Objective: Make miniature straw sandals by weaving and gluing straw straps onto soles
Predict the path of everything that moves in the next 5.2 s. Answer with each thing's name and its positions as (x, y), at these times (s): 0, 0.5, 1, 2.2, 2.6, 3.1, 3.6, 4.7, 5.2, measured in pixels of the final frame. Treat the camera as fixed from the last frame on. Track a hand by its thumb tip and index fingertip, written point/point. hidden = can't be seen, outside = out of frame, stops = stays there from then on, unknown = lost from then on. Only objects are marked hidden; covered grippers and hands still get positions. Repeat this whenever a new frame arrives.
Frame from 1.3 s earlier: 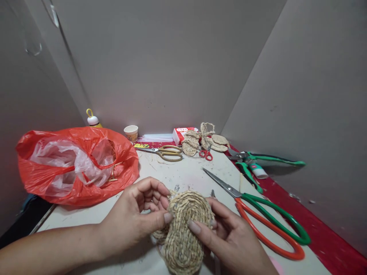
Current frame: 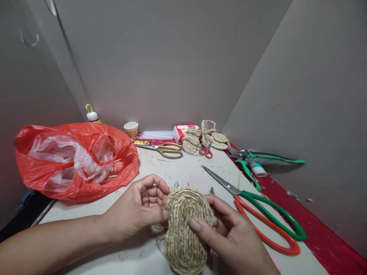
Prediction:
miniature straw sandal with red and white beads: (187, 229) (184, 220) (193, 216) (182, 253) (183, 257) (203, 204) (207, 184) (194, 170) (194, 170)
plain miniature straw sandal: (159, 228) (159, 228) (159, 228) (159, 228) (159, 228) (159, 228) (166, 212) (182, 217) (173, 230)
left hand: (169, 217)/(165, 195) (166, 204)/(162, 188) (164, 187)/(164, 179) (182, 233)/(178, 232) (182, 237)/(177, 234) (166, 180)/(169, 190) (175, 201)/(170, 185) (189, 234)/(187, 196) (188, 225)/(179, 195)
right hand: (187, 217)/(192, 204) (199, 209)/(196, 200) (200, 198)/(194, 191) (185, 235)/(186, 235) (187, 238)/(190, 238) (228, 189)/(223, 184) (223, 174)/(224, 176) (195, 217)/(196, 219) (186, 225)/(188, 223)

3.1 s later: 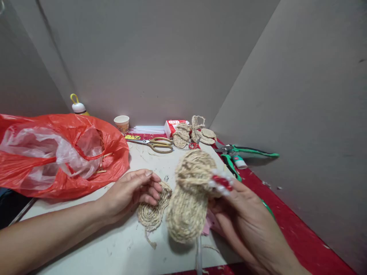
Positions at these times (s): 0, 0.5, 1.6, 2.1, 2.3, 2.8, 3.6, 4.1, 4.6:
miniature straw sandal with red and white beads: (191, 196) (195, 177) (180, 163) stops
plain miniature straw sandal: (154, 207) (155, 205) (167, 209) (158, 223) stops
left hand: (156, 174)/(159, 183) (164, 194)/(160, 179) (177, 225)/(176, 189) (176, 217)/(168, 189) (177, 215)/(168, 189) (179, 216)/(168, 189) (177, 216)/(162, 194) (177, 223)/(165, 195) (173, 222)/(161, 200)
right hand: (214, 180)/(209, 177) (210, 166)/(210, 168) (183, 208)/(183, 211) (174, 217)/(176, 215) (173, 215)/(176, 214) (174, 219)/(176, 218) (171, 219)/(174, 215) (171, 222)/(175, 220) (173, 219)/(173, 217)

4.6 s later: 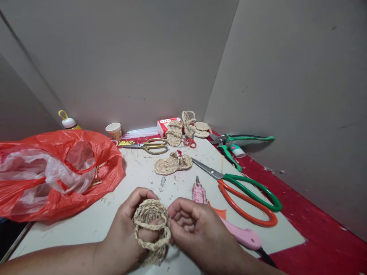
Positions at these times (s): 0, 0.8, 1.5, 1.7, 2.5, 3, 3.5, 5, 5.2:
plain miniature straw sandal: (152, 231) (151, 233) (156, 228) (155, 225) (156, 219) (156, 216) (155, 211) (152, 237) (151, 230)
left hand: (166, 229)/(154, 207) (169, 236)/(163, 198) (156, 230)/(164, 222) (155, 226)/(161, 226) (161, 221)/(164, 220) (158, 216)/(163, 217) (153, 219)/(160, 218) (155, 232)/(158, 209) (156, 228)/(156, 205)
right hand: (169, 225)/(168, 224) (169, 225)/(173, 220) (168, 223)/(172, 220) (165, 223)/(171, 221) (163, 222)/(169, 220) (163, 221)/(169, 219) (161, 221)/(169, 221) (164, 235)/(170, 232) (161, 232)/(165, 225)

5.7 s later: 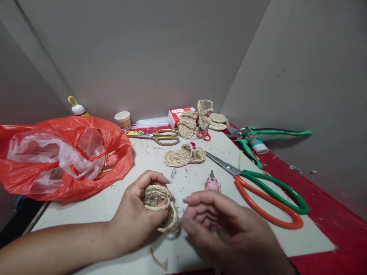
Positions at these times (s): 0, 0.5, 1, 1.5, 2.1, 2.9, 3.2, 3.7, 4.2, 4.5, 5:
plain miniature straw sandal: (162, 209) (163, 210) (164, 214) (165, 219) (165, 223) (166, 228) (162, 219) (163, 218) (165, 222) (164, 221) (167, 224)
left hand: (166, 208)/(165, 186) (168, 209)/(165, 187) (170, 211)/(167, 190) (175, 213)/(169, 193) (174, 217)/(165, 203) (171, 221)/(163, 201) (167, 214)/(161, 195) (175, 223)/(167, 203) (174, 226)/(172, 210) (173, 224)/(172, 206) (171, 223)/(172, 214)
right hand: (182, 212)/(186, 208) (177, 210)/(176, 219) (177, 209)/(174, 200) (174, 221)/(180, 214) (182, 224)/(186, 227) (173, 222)/(181, 217) (173, 212)/(177, 210) (180, 218)/(179, 223) (181, 219)/(182, 227) (183, 225)/(180, 227) (183, 223)/(186, 231)

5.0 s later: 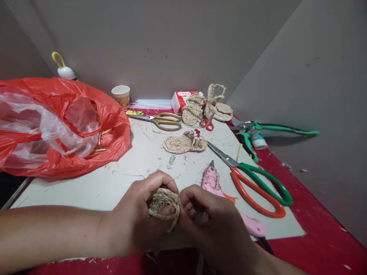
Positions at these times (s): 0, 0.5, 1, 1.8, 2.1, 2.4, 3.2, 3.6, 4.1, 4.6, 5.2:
plain miniature straw sandal: (165, 209) (159, 203) (162, 205) (165, 215) (168, 216) (170, 219) (168, 194) (163, 195) (157, 194) (162, 205) (162, 198)
left hand: (169, 208)/(172, 200) (174, 198)/(168, 183) (178, 201)/(173, 186) (178, 209)/(173, 195) (182, 216)/(178, 199) (183, 206)/(177, 194) (181, 211)/(175, 159) (169, 195)/(177, 190) (177, 185)/(177, 178) (192, 199)/(198, 210) (186, 190)/(186, 199)
right hand: (182, 208)/(185, 216) (175, 204)/(172, 198) (173, 193)/(176, 199) (181, 202)/(180, 203) (182, 198)/(182, 203) (182, 195)/(179, 201) (190, 190)/(184, 190) (181, 198)/(177, 198) (183, 189)/(185, 180) (180, 195)/(182, 191) (186, 186)/(181, 195)

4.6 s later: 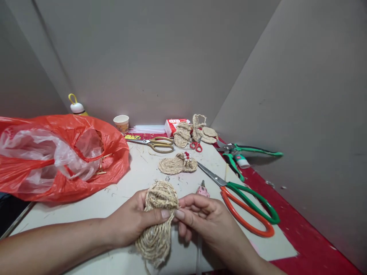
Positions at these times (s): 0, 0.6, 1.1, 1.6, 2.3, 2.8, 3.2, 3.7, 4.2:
plain miniature straw sandal: (157, 223) (158, 216) (157, 212) (159, 214) (161, 212) (167, 206) (166, 208) (165, 210) (163, 220)
left hand: (180, 214)/(186, 225) (176, 208)/(177, 216) (175, 205)/(176, 212) (174, 208)/(174, 207) (176, 210)/(172, 210) (157, 203)/(163, 198) (159, 202)/(163, 184) (166, 207)/(168, 196) (160, 198)/(162, 209)
right hand: (172, 213)/(175, 210) (177, 204)/(174, 214) (174, 203)/(169, 207) (171, 212)/(171, 209) (164, 216)/(168, 228) (169, 208)/(180, 225) (170, 206)/(184, 223) (167, 208)/(181, 226) (171, 221)/(184, 239)

